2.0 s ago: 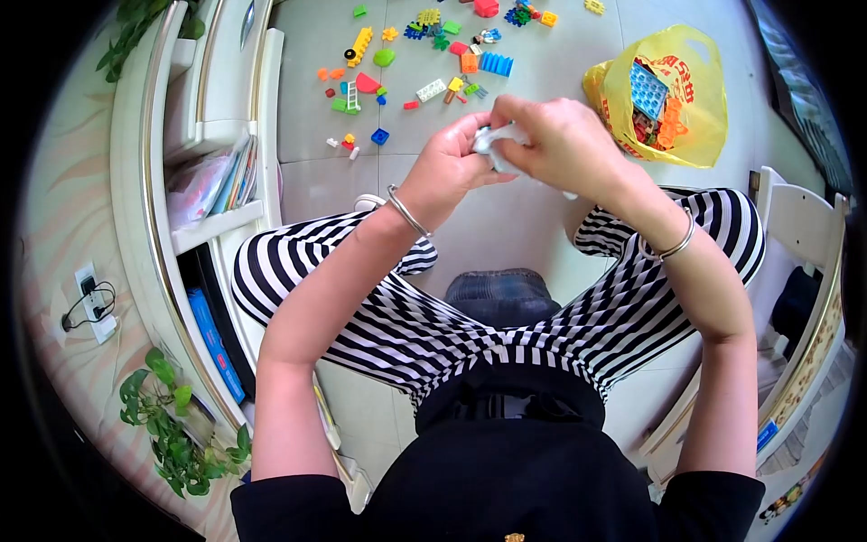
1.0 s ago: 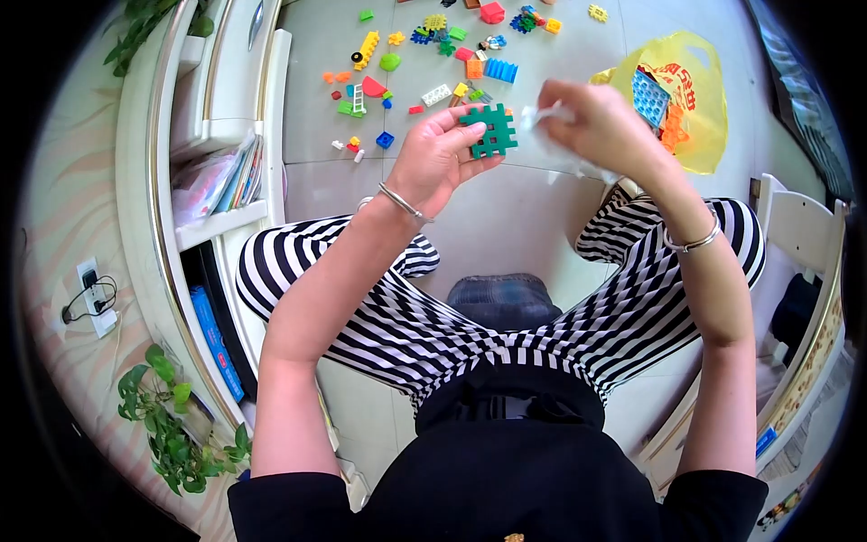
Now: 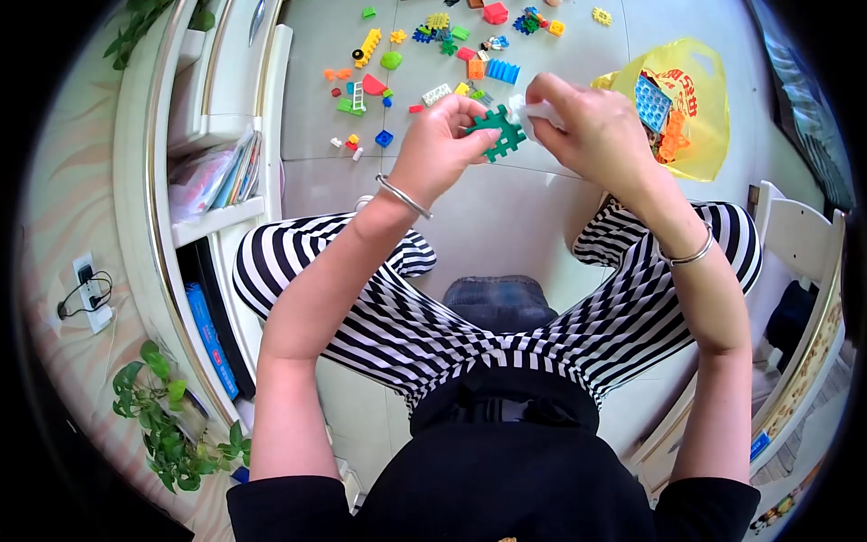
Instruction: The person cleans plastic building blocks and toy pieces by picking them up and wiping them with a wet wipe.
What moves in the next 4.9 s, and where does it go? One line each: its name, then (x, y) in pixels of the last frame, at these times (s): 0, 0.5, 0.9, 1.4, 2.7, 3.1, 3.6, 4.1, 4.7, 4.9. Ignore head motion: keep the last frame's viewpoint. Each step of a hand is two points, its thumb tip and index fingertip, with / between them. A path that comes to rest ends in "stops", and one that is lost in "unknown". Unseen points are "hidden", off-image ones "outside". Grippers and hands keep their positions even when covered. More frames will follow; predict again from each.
white wet wipe: (528, 114) (519, 140) (539, 104) (515, 124) (530, 153) (652, 129) (712, 129) (636, 121) (485, 133) (477, 132)
dark green waffle block: (497, 133) (485, 111) (488, 111) (483, 137) (492, 154) (587, 158) (662, 129) hidden hidden hidden
left hand: (497, 135)/(492, 119) (478, 110)/(482, 102) (467, 110)/(485, 91) (456, 84)/(506, 98) (503, 128)/(519, 134) (615, 137)/(607, 130) (661, 125)/(661, 112) (622, 95)/(636, 106) (464, 118)/(468, 119) (452, 115)/(448, 115)
right hand: (536, 122)/(537, 101) (532, 146)/(528, 125) (535, 117)/(537, 92) (517, 129)/(514, 106) (545, 157)/(535, 137) (656, 138)/(653, 128) (718, 135)/(714, 128) (647, 122)/(647, 117) (477, 114)/(485, 130) (472, 113)/(478, 128)

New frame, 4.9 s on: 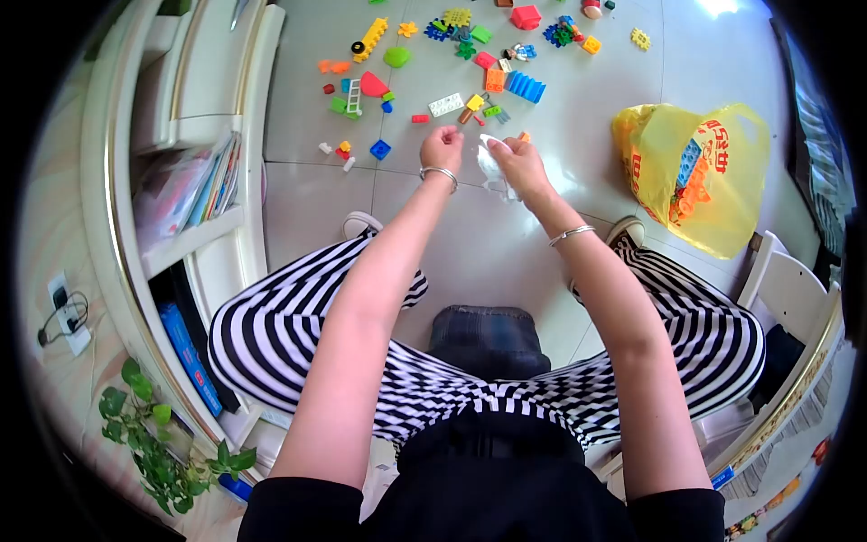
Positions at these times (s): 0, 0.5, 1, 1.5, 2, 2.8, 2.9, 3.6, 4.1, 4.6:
white wet wipe: (493, 165) (503, 178) (582, 210) (616, 236) (572, 263) (584, 249) (604, 221) (582, 238) (586, 260) (622, 217)
brown cylindrical toy piece: (465, 117) (471, 123) (494, 149) (560, 236) (558, 242) (555, 251) (554, 237) (557, 255) (550, 235) (543, 214)
left hand: (463, 134)/(457, 132) (474, 129)/(465, 124) (544, 203)/(551, 165) (557, 259)/(563, 224) (554, 257)/(549, 229) (548, 231)/(570, 212) (542, 231)/(563, 212) (548, 243)/(570, 219) (522, 199)/(529, 195) (521, 194)/(541, 204)
right hand: (490, 142)/(493, 159) (504, 160)/(505, 172) (581, 201)/(581, 191) (611, 248)/(621, 221) (590, 268)/(600, 241) (587, 254)/(595, 226) (610, 228)/(620, 200) (585, 254)/(591, 222) (592, 267)/(603, 242) (610, 228)/(623, 203)

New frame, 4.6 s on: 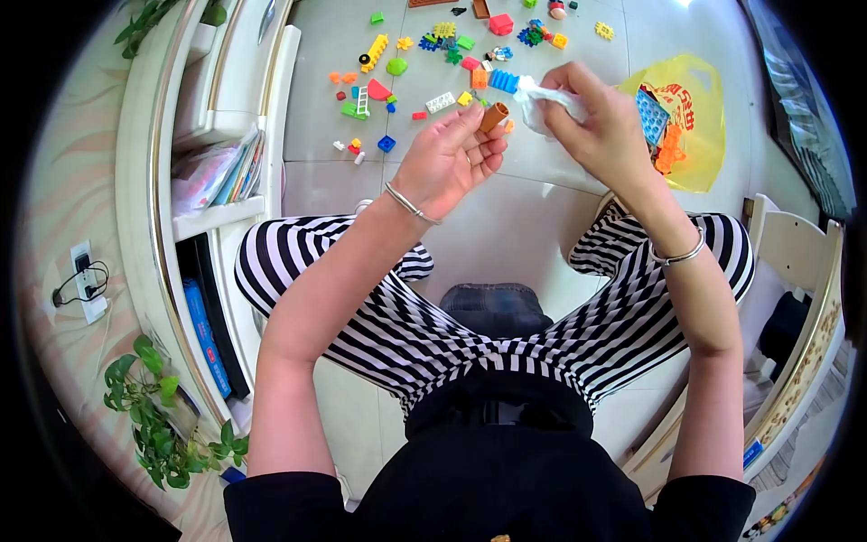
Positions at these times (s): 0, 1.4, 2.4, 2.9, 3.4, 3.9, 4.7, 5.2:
white wet wipe: (545, 102) (538, 153) (682, 135) (597, 141) (472, 134) (479, 154) (520, 133) (507, 152)
brown cylindrical toy piece: (493, 118) (506, 137) hidden hidden hidden hidden hidden hidden
white rectangular brick: (440, 102) (440, 102) (440, 102) (440, 102) (440, 102) (449, 101) (476, 161) (468, 143)
left hand: (475, 105)/(493, 114) (516, 149)/(516, 131) (654, 114)/(650, 113) (546, 133)/(546, 139) (426, 128)/(419, 122) (444, 113)/(439, 101) (469, 120)/(488, 151) (452, 119)/(477, 129)
right hand: (538, 111)/(542, 92) (523, 131)/(521, 133) (685, 133)/(681, 125) (599, 143)/(604, 139) (465, 123)/(473, 126) (474, 143)/(478, 151) (511, 116)/(521, 104) (501, 149)/(503, 133)

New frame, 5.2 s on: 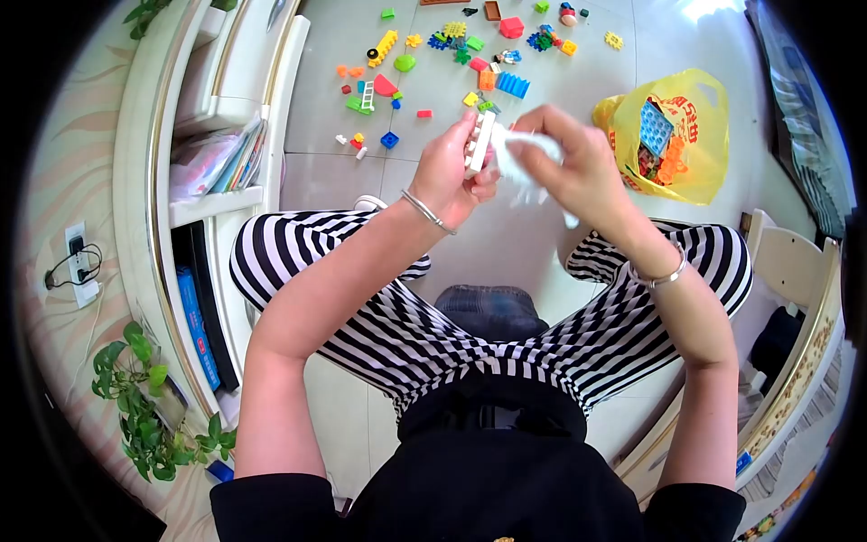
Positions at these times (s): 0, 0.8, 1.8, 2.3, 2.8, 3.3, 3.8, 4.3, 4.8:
white wet wipe: (520, 153) (537, 120) (534, 117) (515, 154) (550, 109) (538, 143) (555, 121) (545, 116) (531, 129)
white rectangular brick: (480, 142) (499, 138) (503, 145) (492, 142) (503, 149) (495, 144) (514, 142) (515, 148) (492, 129)
left hand: (464, 117)/(489, 129) (517, 146)/(519, 130) (506, 160)/(506, 148) (518, 167)/(504, 152) (512, 166)/(498, 152) (513, 165)/(515, 143) (528, 171)/(520, 100) (519, 173)/(517, 97) (507, 148)/(505, 111)
right hand: (515, 150)/(517, 134) (546, 119)/(544, 104) (540, 126)/(535, 110) (528, 150)/(529, 131) (547, 118)/(549, 97) (528, 130)/(526, 118) (542, 125)/(538, 107) (548, 124)/(547, 103) (537, 133)/(536, 114)

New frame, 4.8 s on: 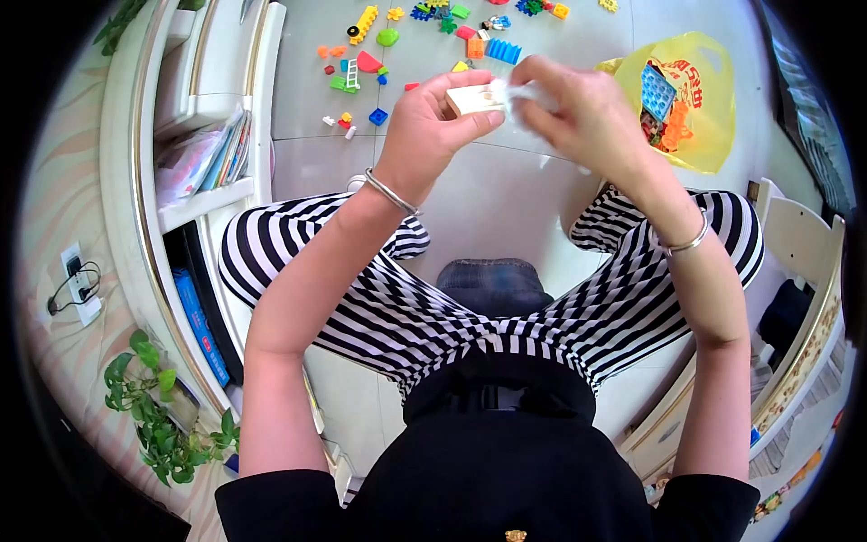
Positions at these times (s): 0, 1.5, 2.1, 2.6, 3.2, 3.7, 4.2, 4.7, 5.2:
white wet wipe: (519, 96) (528, 66) (521, 65) (504, 123) (541, 87) (561, 92) (581, 108) (691, 130) (683, 124)
white rectangular brick: (475, 99) (477, 94) (475, 90) (475, 81) (476, 85) (503, 79) (537, 99) (663, 114) hidden
left hand: (494, 118)/(489, 79) (464, 88)/(488, 87) (459, 94)/(484, 86) (452, 88)/(479, 80) (458, 87)/(506, 84) (492, 84)/(503, 81) (524, 107)/(535, 99) (662, 115)/(657, 110) (656, 120)/(660, 114)
right hand: (525, 101)/(523, 80) (525, 84)/(528, 63) (515, 81)/(517, 60) (498, 126)/(498, 99) (534, 83)/(534, 64) (557, 93)/(561, 77) (579, 117)/(578, 96) (698, 135)/(697, 125) (696, 118)/(691, 119)

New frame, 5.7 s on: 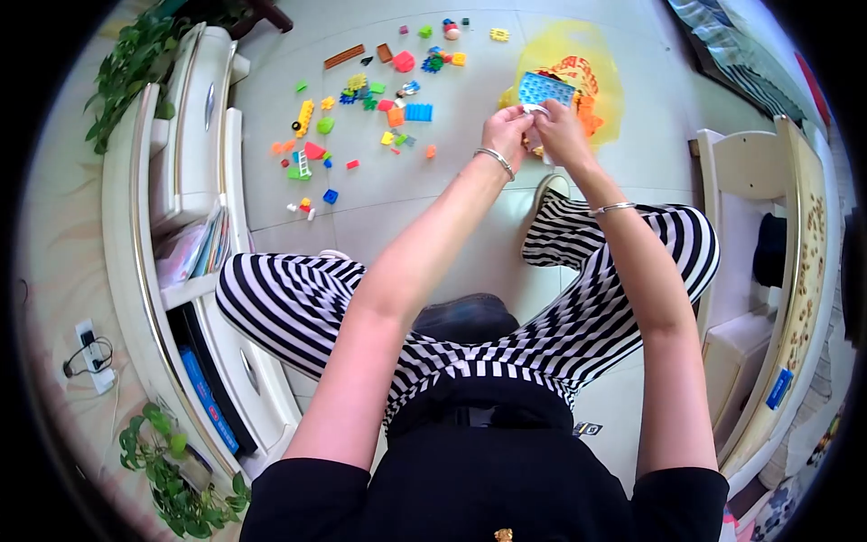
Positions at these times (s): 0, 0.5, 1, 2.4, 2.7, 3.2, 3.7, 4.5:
white wet wipe: (534, 114) (449, 169) (445, 169) (399, 118) (417, 132) (405, 115) (391, 142) (410, 160)
small orange brick: (431, 150) (431, 150) (430, 151) (380, 162) (391, 160) (386, 154) (379, 149) (376, 145)
left hand: (529, 116)/(531, 109) (431, 164)/(428, 163) (433, 158)/(424, 155) (390, 175)/(390, 145) (395, 175)/(396, 151) (391, 171)/(390, 149) (391, 161)/(393, 140) (385, 160)/(383, 138)
right hand: (534, 111)/(536, 111) (452, 155)/(453, 160) (444, 156)/(446, 163) (398, 122)/(400, 110) (414, 132)/(415, 124) (407, 119)/(406, 108) (396, 140)/(399, 130) (398, 140)/(400, 135)

